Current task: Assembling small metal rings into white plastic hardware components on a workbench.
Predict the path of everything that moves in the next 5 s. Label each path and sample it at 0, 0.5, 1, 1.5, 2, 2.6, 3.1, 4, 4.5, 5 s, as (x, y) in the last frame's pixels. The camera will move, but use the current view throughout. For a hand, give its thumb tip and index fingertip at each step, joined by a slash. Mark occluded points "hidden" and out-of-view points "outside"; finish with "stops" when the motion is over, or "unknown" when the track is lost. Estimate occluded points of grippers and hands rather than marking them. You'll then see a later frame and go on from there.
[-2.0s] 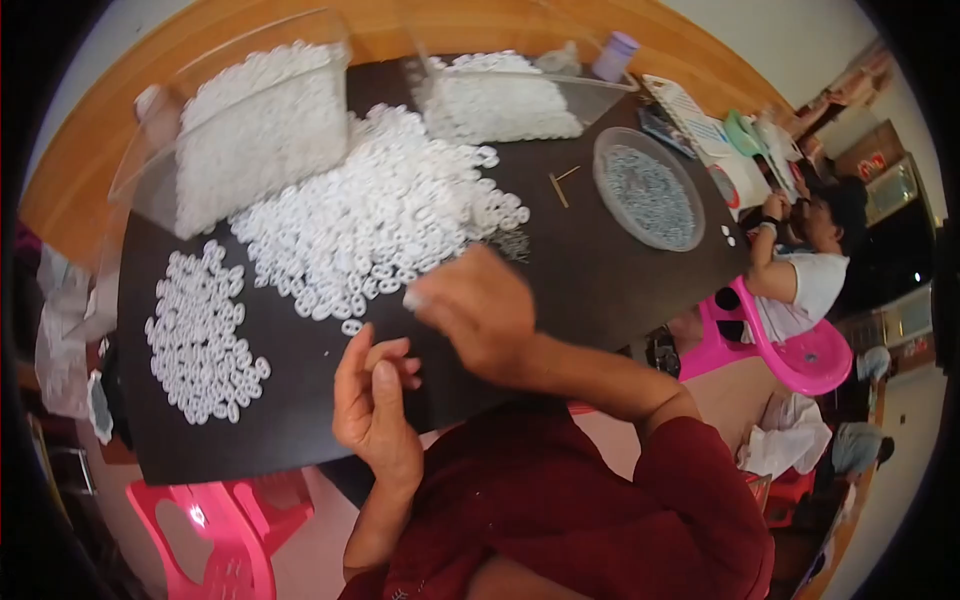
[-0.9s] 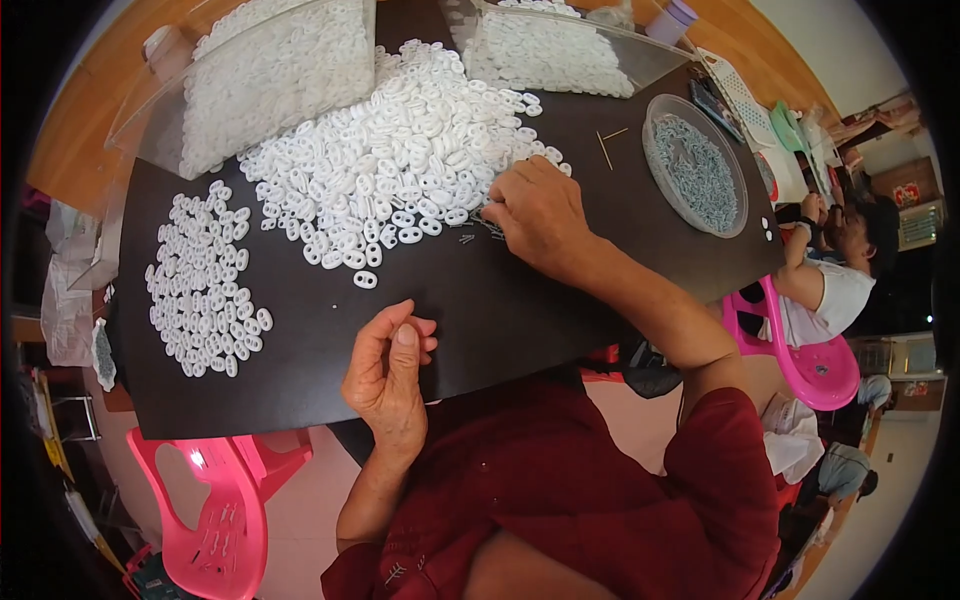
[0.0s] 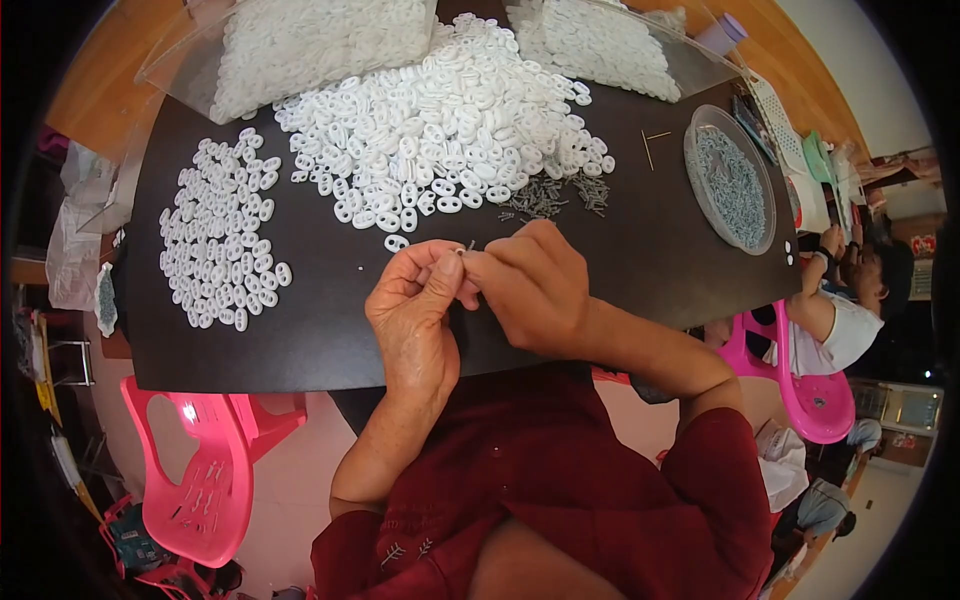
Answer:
white oval two-hole shell: (396, 243) (396, 243) (396, 243) (396, 243) (396, 243) (395, 246) (440, 250) (429, 261) stops
small white plastic insert: (459, 253) (460, 262) (445, 268) (442, 267) (433, 280) (379, 283) (422, 277) (428, 271) (434, 271) (440, 271)
small metal spring: (471, 246) (467, 265) (459, 266) (452, 267) (443, 273) (385, 276) (428, 266) hidden hidden hidden
left hand: (448, 252)/(458, 249) (449, 258)/(456, 256) (442, 267)/(443, 264) (436, 266)/(435, 259) (425, 278)/(428, 272) (367, 286)/(368, 278) (414, 276)/(417, 261) (429, 274)/(422, 252) (424, 270)/(415, 243) (420, 265)/(417, 238)
right hand: (486, 276)/(482, 258) (477, 261)/(470, 256) (464, 271)/(461, 269) (471, 263)/(464, 250) (463, 258)/(463, 249) (406, 255)/(410, 241) (451, 246)/(442, 234) (444, 261)/(434, 247) (443, 274)/(427, 253) (448, 280)/(434, 241)

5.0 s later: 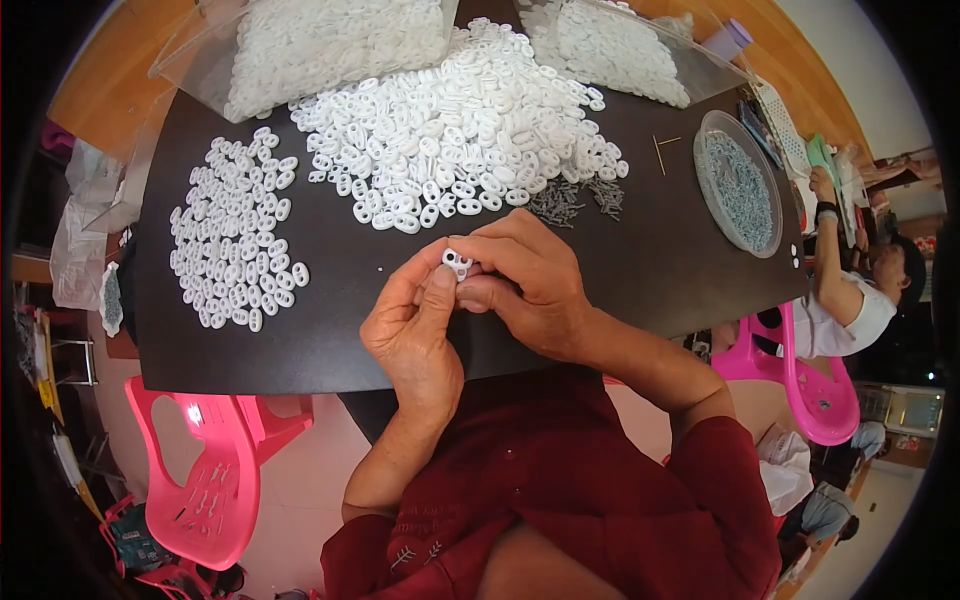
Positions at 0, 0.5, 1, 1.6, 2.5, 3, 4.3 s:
white oval two-hole shell: (456, 259) (455, 263) (464, 265) (468, 274) (463, 281) (461, 278) (452, 286)
small white plastic insert: (462, 273) (461, 278) (469, 283) (478, 288) hidden hidden (456, 297)
left hand: (443, 267)/(439, 240) (441, 266)/(443, 245) (450, 268)/(450, 251) (467, 286)/(453, 257) (475, 294)/(462, 264) (468, 294)/(454, 264) (441, 296)/(438, 269)
right hand: (470, 282)/(458, 243) (469, 284)/(458, 247) (476, 279)/(470, 247) (486, 272)/(477, 254) (483, 273)/(476, 261) (481, 276)/(471, 264) (461, 304)/(459, 265)

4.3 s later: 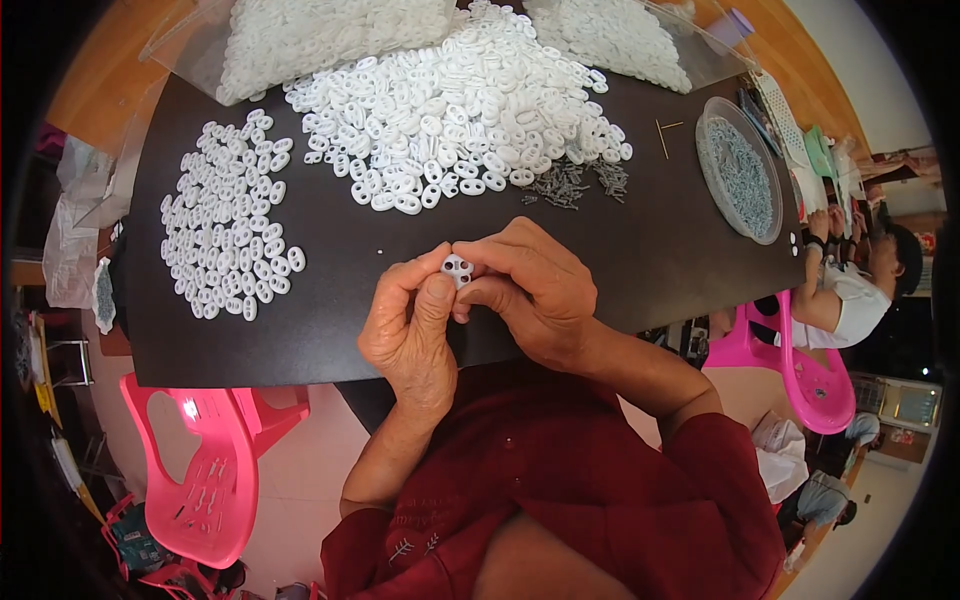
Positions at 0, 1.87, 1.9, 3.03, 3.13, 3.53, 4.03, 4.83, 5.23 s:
white oval two-hole shell: (458, 267) (466, 289) (467, 290) outside hidden hidden hidden hidden hidden
small white plastic insert: (461, 279) (468, 300) (469, 300) hidden hidden hidden hidden hidden hidden
left hand: (445, 278)/(441, 251) (445, 303)/(451, 270) (444, 304)/(451, 271) (430, 304)/(421, 278) (431, 305)/(419, 278) (428, 306)/(418, 284) (444, 308)/(432, 283) (469, 279)/(458, 261) (471, 279)/(460, 265)
right hand: (465, 287)/(464, 246) (466, 309)/(476, 269) (467, 309)/(477, 269) (727, 6)/outside (716, 0)/outside (610, 132)/(609, 125) (560, 165)/(562, 150) (517, 218)/(517, 203) (513, 196)/(510, 184)

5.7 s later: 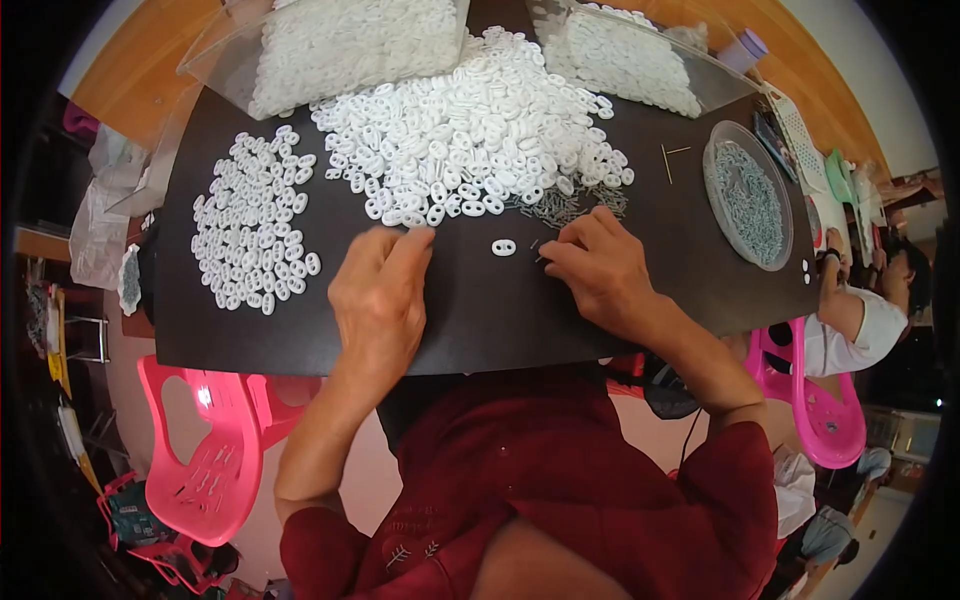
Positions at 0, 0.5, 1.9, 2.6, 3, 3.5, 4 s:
left hand: (423, 254)/(429, 232) (448, 222)/(450, 217) (455, 270)/(461, 265) (466, 277)/(470, 270) (466, 277)/(472, 276) (461, 275)/(470, 275) (457, 273)/(464, 265)
right hand: (559, 262)/(555, 251) (552, 261)/(544, 253) (499, 276)/(495, 265) (487, 286)/(487, 267) (484, 287)/(483, 269) (474, 283)/(476, 266) (484, 276)/(481, 268)

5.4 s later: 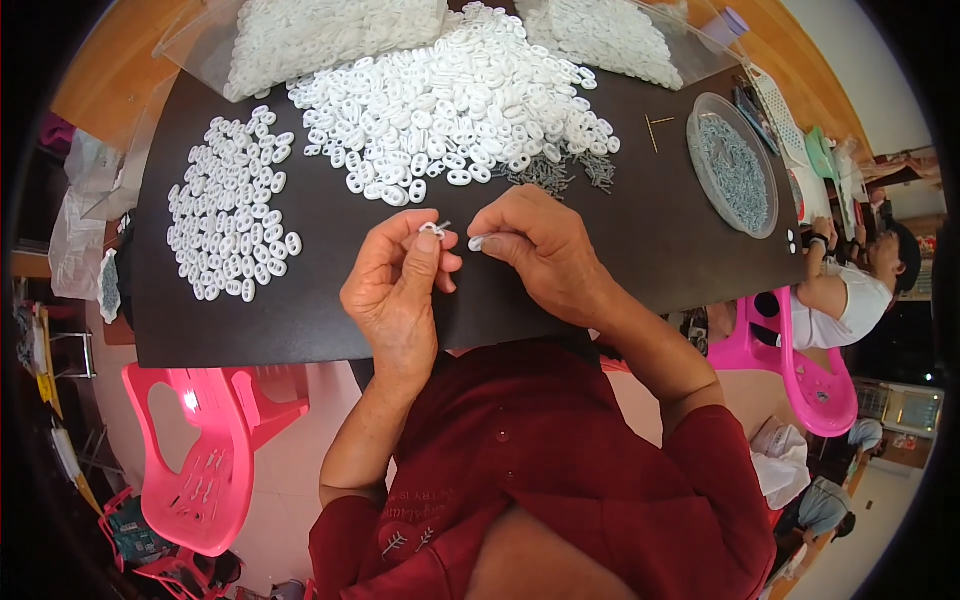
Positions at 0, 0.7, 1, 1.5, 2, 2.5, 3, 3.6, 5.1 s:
white oval two-hole shell: (477, 243) (485, 238) (485, 232) (482, 228) (477, 228) (470, 229) (463, 231) (459, 234) (458, 248)
small white plastic insert: (432, 229) (448, 243) (456, 245) (461, 247) (458, 246) (456, 245) (453, 242) (452, 243) (457, 261)
small metal spring: (444, 225) (459, 237) (467, 238) (472, 238) (468, 239) (465, 240) hidden hidden hidden
left hand: (428, 233)/(431, 214) (444, 242)/(446, 229) (450, 246)/(451, 232) (458, 245)/(457, 230) unknown
right hand: (491, 241)/(482, 227) (488, 244)/(482, 225) (494, 236)/(481, 218) (494, 222)/(485, 213) (485, 224)/(479, 211) (485, 227)/(476, 218) (481, 231)/(471, 220) (482, 237)/(466, 219) (461, 266)/(465, 226)

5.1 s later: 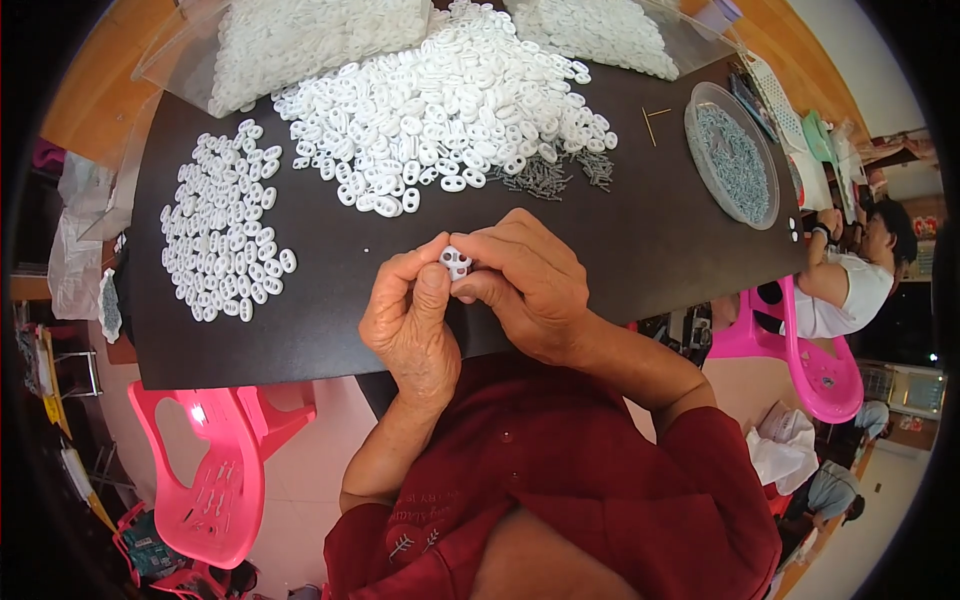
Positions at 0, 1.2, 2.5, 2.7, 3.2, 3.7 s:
left hand: (435, 264)/(434, 237) (423, 269)/(423, 247) (418, 280)/(428, 253) (402, 273)/(397, 237) (372, 239)/(368, 222) (409, 240)/(406, 204)
right hand: (460, 277)/(462, 237) (449, 288)/(451, 246) (459, 274)/(463, 247) (573, 138)/(575, 119) (586, 36)/(576, 22) (451, 186)/(447, 186)

